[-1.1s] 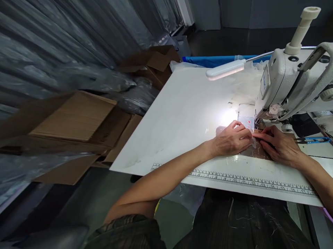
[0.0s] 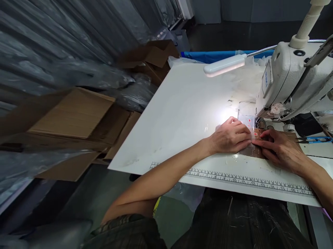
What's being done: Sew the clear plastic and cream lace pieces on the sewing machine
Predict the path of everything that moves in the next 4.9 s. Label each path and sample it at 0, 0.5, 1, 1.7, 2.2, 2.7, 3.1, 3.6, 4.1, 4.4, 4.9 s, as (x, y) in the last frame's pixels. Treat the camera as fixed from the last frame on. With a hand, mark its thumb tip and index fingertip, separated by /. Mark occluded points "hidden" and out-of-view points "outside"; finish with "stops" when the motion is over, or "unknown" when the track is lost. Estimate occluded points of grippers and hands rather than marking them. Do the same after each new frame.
sheer translucent fabric piece: (249, 130) (249, 130) (251, 123) (250, 120) (249, 116) (249, 119) (248, 121) (248, 119) (248, 120) (248, 118) (248, 115)
left hand: (250, 140)/(246, 140) (250, 138)/(251, 134) (251, 132)/(252, 128) (251, 134)/(251, 130) (252, 133)/(250, 129) (250, 140)/(249, 141) (249, 142)/(248, 142) (249, 144)/(249, 142) (249, 144)/(248, 143) (249, 146)/(249, 143) (248, 143)/(248, 139)
right hand: (262, 146)/(251, 143) (262, 147)/(252, 143) (262, 141)/(252, 135) (261, 141)/(252, 135) (261, 142)/(253, 135) (263, 142)/(253, 135) (262, 142)/(253, 135) (262, 142)/(253, 136) (264, 140)/(254, 133) (262, 143)/(253, 137) (259, 141)/(253, 133)

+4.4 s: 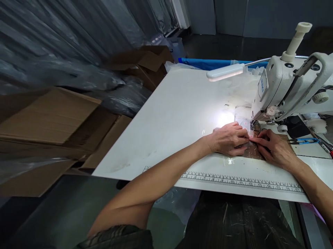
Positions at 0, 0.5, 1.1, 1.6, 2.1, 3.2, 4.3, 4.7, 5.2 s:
sheer translucent fabric piece: (245, 121) (244, 118) (244, 116) (243, 114) (242, 111) (229, 124) (235, 138) (233, 140) (238, 142)
blue thread snips: (303, 141) (303, 141) (303, 141) (303, 141) (303, 141) (277, 147) (264, 133) (256, 134) (257, 136)
left hand: (246, 147)/(246, 144) (245, 145)/(245, 141) (247, 143)/(245, 135) (248, 142)/(246, 129) (248, 140)/(248, 125) (231, 141)/(232, 132) (240, 159)/(233, 159) (241, 160)/(230, 161) (248, 181)/(242, 175)
right hand: (258, 144)/(249, 139) (255, 142)/(249, 135) (254, 139)/(250, 132) (264, 128)/(258, 137) (281, 144)/(277, 136) (277, 150)/(272, 150) (264, 133)/(261, 141) (256, 137)/(257, 130) (256, 134)/(261, 147)

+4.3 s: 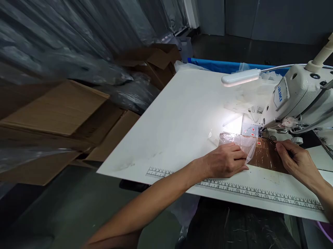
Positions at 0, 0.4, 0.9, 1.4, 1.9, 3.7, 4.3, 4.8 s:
sheer translucent fabric piece: (243, 144) (242, 147) (246, 149) (243, 149) (251, 139) (252, 127) (242, 134) (243, 131)
blue thread snips: (275, 142) (264, 141) (267, 144) (258, 149) (309, 161) (317, 164) stops
left hand: (247, 167)/(240, 166) (249, 169)/(237, 168) (257, 193)/(250, 184) (256, 193)/(248, 185) (253, 152)/(257, 147) (250, 126)/(253, 126) (239, 115)/(241, 119) (236, 116)/(238, 116)
right hand: (276, 143)/(270, 149) (265, 145)/(265, 137) (267, 143)/(270, 155) (252, 145)/(263, 159) (293, 156)/(296, 167) unknown

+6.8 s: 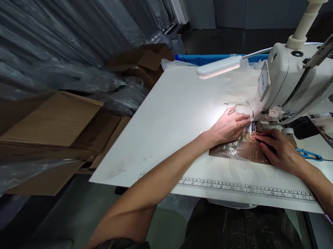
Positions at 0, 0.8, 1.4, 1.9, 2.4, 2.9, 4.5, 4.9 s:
sheer translucent fabric piece: (242, 131) (246, 145) (241, 135) (243, 128) (243, 129) (243, 128) (262, 140) (254, 144)
left hand: (241, 124)/(248, 123) (243, 134)/(239, 131) (246, 117)/(243, 118) (248, 144)/(248, 147) (249, 142)/(248, 137) (251, 143)/(251, 137) (255, 165)/(261, 163) (257, 149)/(260, 146)
right hand: (261, 143)/(252, 136) (269, 161)/(257, 148) (259, 171)/(251, 156) (262, 148)/(252, 136) (254, 143)/(253, 143) (257, 140)/(261, 141) (279, 145)/(274, 145) (282, 158)/(276, 155)

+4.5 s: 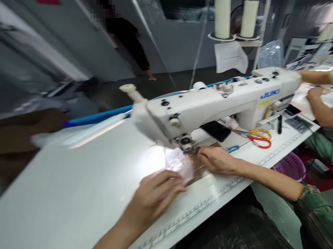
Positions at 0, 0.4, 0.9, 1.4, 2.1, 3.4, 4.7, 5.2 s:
sheer translucent fabric piece: (178, 165) (182, 170) (175, 175) (174, 168) (169, 164) (173, 159) (175, 165) (174, 166)
left hand: (177, 191)/(186, 184) (184, 173)/(190, 167) (183, 173)/(183, 175) (176, 163)/(175, 160) (185, 175)/(182, 178) (171, 159)/(174, 160) (177, 174)/(179, 177) (178, 175)/(177, 179)
right hand: (202, 158)/(199, 160) (200, 168)/(201, 168) (187, 183)/(191, 178) (187, 170)/(196, 171) (197, 204)/(211, 203) (190, 163)/(182, 163) (189, 167)/(182, 165) (186, 167)/(179, 166)

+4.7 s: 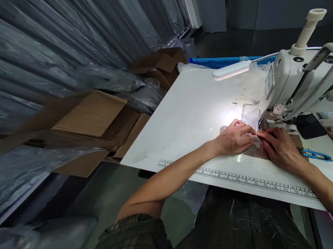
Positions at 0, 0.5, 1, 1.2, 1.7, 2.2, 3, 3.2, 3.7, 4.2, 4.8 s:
sheer translucent fabric piece: (252, 131) (251, 131) (251, 130) (251, 130) (251, 130) (251, 131) (251, 128) (253, 122) (252, 120) stops
left hand: (253, 140)/(251, 143) (253, 142)/(248, 144) (251, 140)/(246, 143) (251, 140)/(247, 143) (251, 141)/(248, 144) (249, 132)/(247, 132) (253, 136)/(252, 131) (255, 131)/(253, 129) (253, 134)/(255, 127) (253, 135)/(255, 128) (254, 134)/(253, 129)
right hand: (263, 141)/(255, 134) (263, 140)/(253, 134) (262, 140)/(253, 132) (264, 140)/(254, 134) (266, 144)/(253, 138) (263, 146)/(253, 141) (263, 146)/(255, 141) (265, 143)/(257, 137) stops

